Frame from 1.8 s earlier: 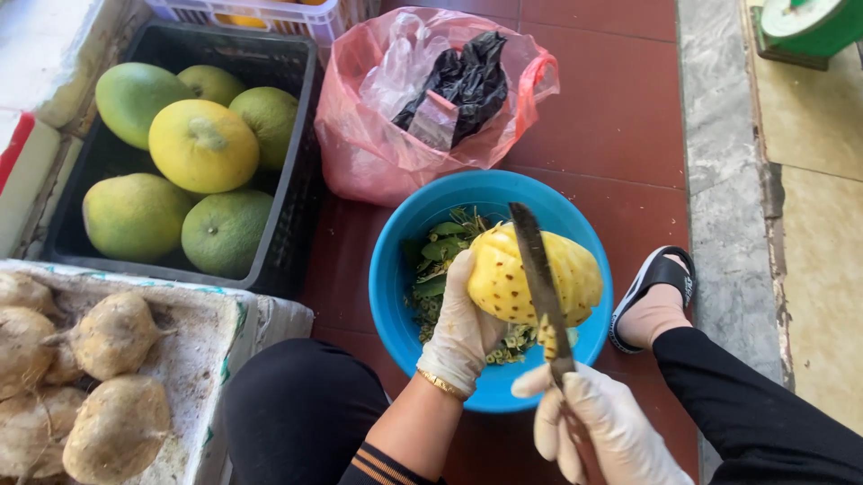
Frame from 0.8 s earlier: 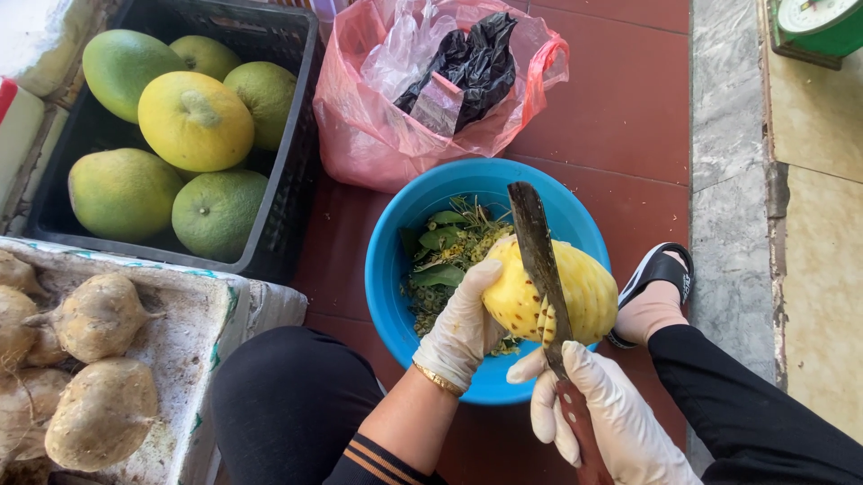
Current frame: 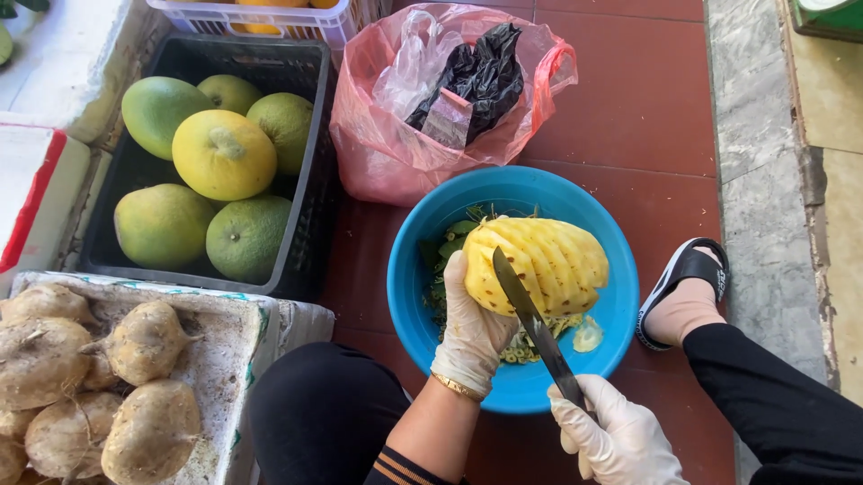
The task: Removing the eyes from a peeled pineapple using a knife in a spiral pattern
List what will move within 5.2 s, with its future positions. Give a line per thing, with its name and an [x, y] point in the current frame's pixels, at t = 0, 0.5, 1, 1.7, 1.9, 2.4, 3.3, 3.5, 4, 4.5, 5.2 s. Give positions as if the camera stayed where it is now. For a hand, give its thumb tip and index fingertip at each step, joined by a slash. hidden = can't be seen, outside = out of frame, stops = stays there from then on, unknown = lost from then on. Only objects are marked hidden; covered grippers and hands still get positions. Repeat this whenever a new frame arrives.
peeled yellow pineapple: [535, 268] [535, 268] [554, 283] [547, 279] [545, 280] [553, 291] [538, 273] [538, 265] stops
dark-bladed knife with wooden handle: [542, 339] [547, 346] [544, 336] [578, 352] [574, 349] [573, 338] [607, 324] [554, 334] [542, 331] [530, 317] [573, 335]
left hand: [457, 250]/[504, 227] [463, 247]/[506, 222] [486, 271]/[533, 231] [471, 256]/[519, 230] [470, 256]/[521, 232] [486, 267]/[534, 242] [483, 253]/[512, 231] [472, 248]/[522, 234] [462, 247]/[500, 229] [454, 252]/[503, 228] [461, 243]/[516, 225]
right hand: [557, 396]/[550, 404] [565, 398]/[558, 412] [559, 386]/[544, 399] [611, 390]/[554, 421] [605, 390]/[549, 424] [601, 357]/[548, 393] [624, 348]/[572, 384] [561, 382]/[556, 398] [549, 378]/[560, 408] [535, 368]/[536, 391] [599, 373]/[554, 396]

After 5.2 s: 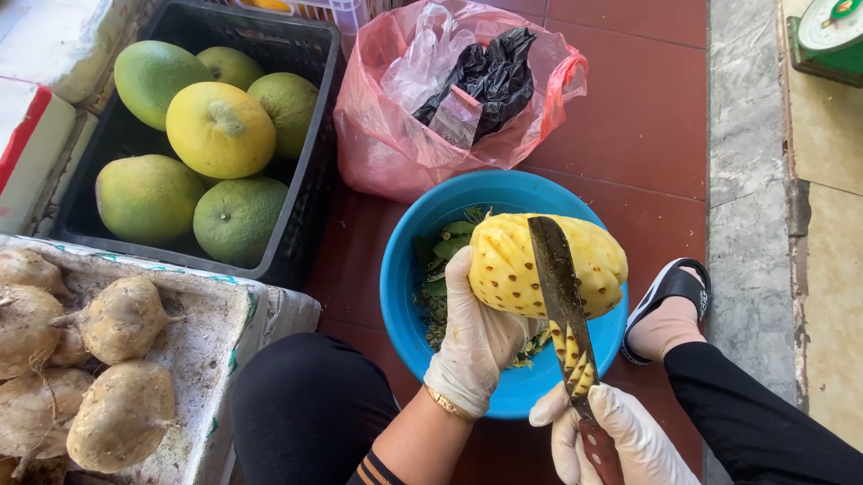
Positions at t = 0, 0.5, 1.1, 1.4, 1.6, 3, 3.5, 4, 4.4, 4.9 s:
peeled yellow pineapple: [547, 267] [559, 280] [546, 266] [545, 265] [544, 265] [549, 271] [544, 270] [556, 277] [560, 279] [554, 272]
dark-bladed knife with wooden handle: [572, 346] [576, 339] [551, 344] [541, 341] [541, 342] [529, 320] [569, 344] [573, 344] [565, 334] [559, 322]
left hand: [471, 245]/[527, 231] [482, 255]/[539, 241] [474, 248]/[516, 230] [468, 251]/[513, 235] [467, 251]/[518, 233] [465, 258]/[516, 233] [464, 248]/[524, 237] [477, 251]/[534, 242] [485, 258]/[544, 246] [483, 253]/[537, 238]
right hand: [597, 386]/[549, 406] [602, 373]/[544, 401] [555, 401]/[550, 413] [552, 401]/[545, 413] [554, 402]/[545, 413] [534, 377]/[542, 416] [594, 387]/[553, 405] [590, 388]/[562, 393] [583, 358]/[534, 394] [575, 359]/[540, 392]

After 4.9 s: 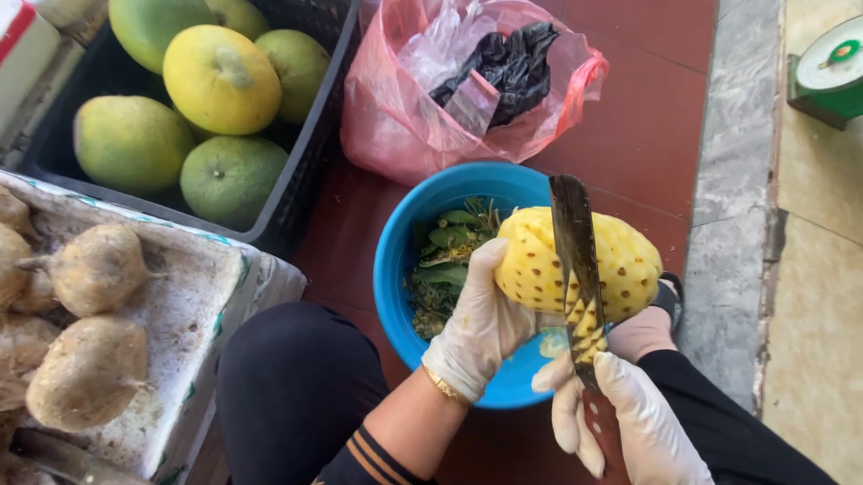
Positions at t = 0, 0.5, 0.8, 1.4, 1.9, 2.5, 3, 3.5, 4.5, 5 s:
peeled yellow pineapple: [577, 264] [591, 263] [596, 270] [600, 273] [572, 254] [585, 261] [587, 261] [602, 272] [591, 271] [604, 290]
dark-bladed knife with wooden handle: [585, 313] [600, 308] [610, 316] [620, 326] [637, 342] [579, 341] [580, 336] [588, 317] [616, 338] [618, 319]
left hand: [508, 237]/[562, 228] [526, 242]/[553, 218] [529, 248]/[560, 225] [547, 254]/[564, 218] [521, 236]/[539, 211] [538, 251]/[539, 212] [541, 255]/[543, 212] [562, 275]/[563, 224] [541, 254]/[550, 225] [566, 279]/[576, 241]
right hand: [607, 349]/[554, 381] [618, 335]/[551, 370] [626, 357]/[554, 383] [639, 368]/[566, 390] [643, 386]/[593, 386] [593, 401]/[582, 407] [589, 398]/[582, 404] [589, 377]/[576, 386] [642, 389]/[636, 318] [643, 349]/[572, 380]

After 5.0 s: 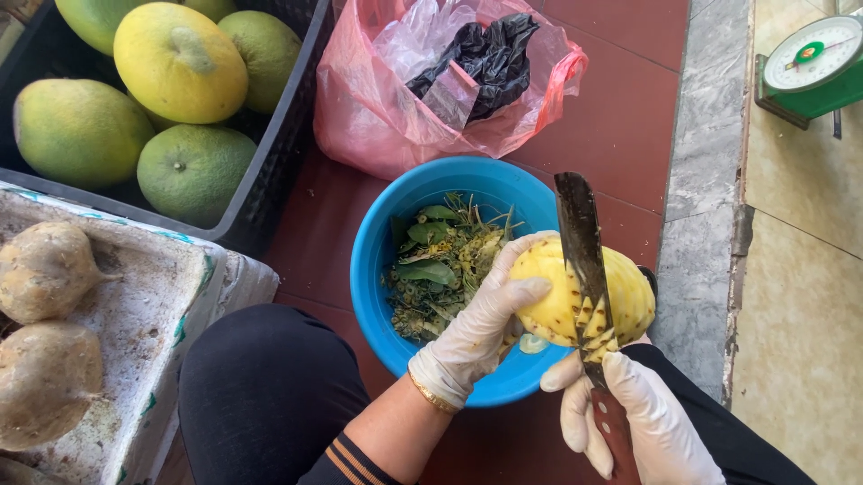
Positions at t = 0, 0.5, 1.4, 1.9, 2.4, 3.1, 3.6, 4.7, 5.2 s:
peeled yellow pineapple: [581, 292] [533, 225] [547, 270] [535, 271] [545, 293] [542, 298] [541, 299] [524, 286] [514, 290]
dark-bladed knife with wooden handle: [595, 321] [564, 397] [586, 367] [568, 367] [557, 366] [613, 376] [606, 378] [622, 373] [572, 381]
left hand: [543, 282]/[553, 241] [486, 231]/[473, 182] [450, 239]/[532, 229] [448, 239]/[515, 226] [451, 268]/[506, 224] [473, 243]/[521, 243] [473, 242]/[517, 243] [456, 237]/[501, 238] [448, 236]/[501, 242]
right hand: [619, 351]/[549, 382] [628, 353]/[566, 388] [600, 446]/[581, 443] [586, 441]/[570, 412] [559, 433]/[548, 422] [642, 415]/[574, 424] [644, 418]/[559, 431] [626, 428]/[591, 430] [588, 448]/[584, 452]

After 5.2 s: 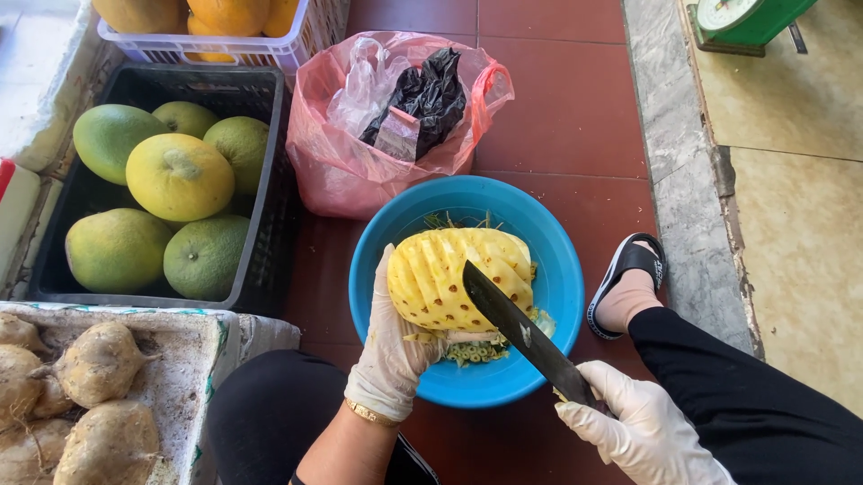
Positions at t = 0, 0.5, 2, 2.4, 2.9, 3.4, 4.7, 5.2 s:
peeled yellow pineapple: [460, 279] [466, 286] [472, 296] [479, 301] [465, 280] [466, 273] [467, 276] [477, 279]
dark-bladed knife with wooden handle: [538, 348] [531, 350] [563, 348] [557, 338] [575, 334] [511, 346] [498, 341] [502, 320]
left hand: [386, 248]/[443, 242] [390, 250]/[440, 242] [410, 248]/[458, 249] [420, 249]/[463, 254] [395, 247]/[454, 248] [399, 244]/[459, 248] [394, 250]/[439, 243] [388, 251]/[451, 240]
right hand: [560, 403]/[566, 410] [553, 404]/[557, 402] [598, 389]/[552, 413] [584, 351]/[533, 400] [591, 372]/[551, 394] [529, 399]/[536, 403] [512, 396]/[525, 400] [514, 373]/[508, 376]

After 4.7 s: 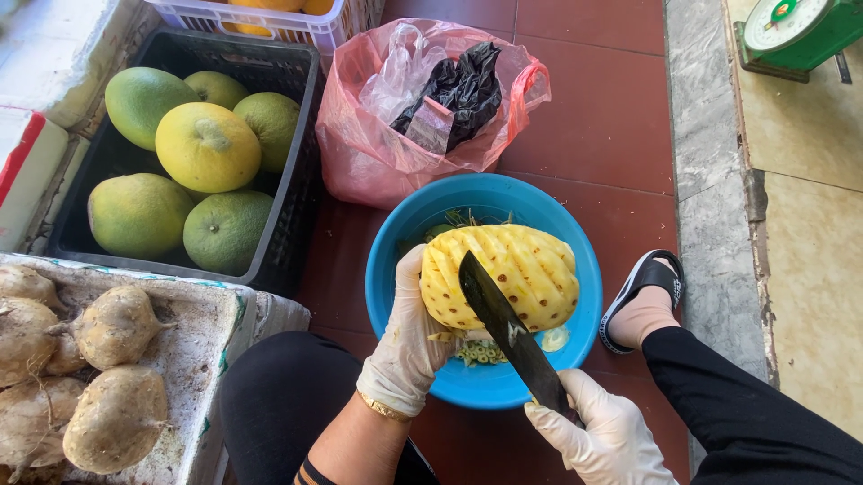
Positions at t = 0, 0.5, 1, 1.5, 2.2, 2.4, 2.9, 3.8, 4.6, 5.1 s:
dark-bladed knife with wooden handle: [520, 346] [527, 325] [545, 313] [597, 336] [568, 338] [563, 337] [565, 336] [538, 337] [531, 340] [526, 328]
left hand: [429, 244]/[473, 241] [424, 245]/[485, 239] [489, 301]/[467, 221] [465, 277]/[469, 235] [452, 275]/[466, 237] [457, 276]/[464, 238] [467, 281]/[474, 240] [462, 263]/[468, 243] [451, 261]/[464, 245] [470, 279]/[470, 244]
right hand: [532, 404]/[542, 409] [536, 381]/[528, 383] [543, 358]/[543, 381] [619, 377]/[555, 405] [587, 379]/[539, 409] [584, 381]/[534, 409] [586, 376]/[534, 408] [553, 395]/[554, 417] [547, 397]/[550, 411] [533, 384]/[535, 397]

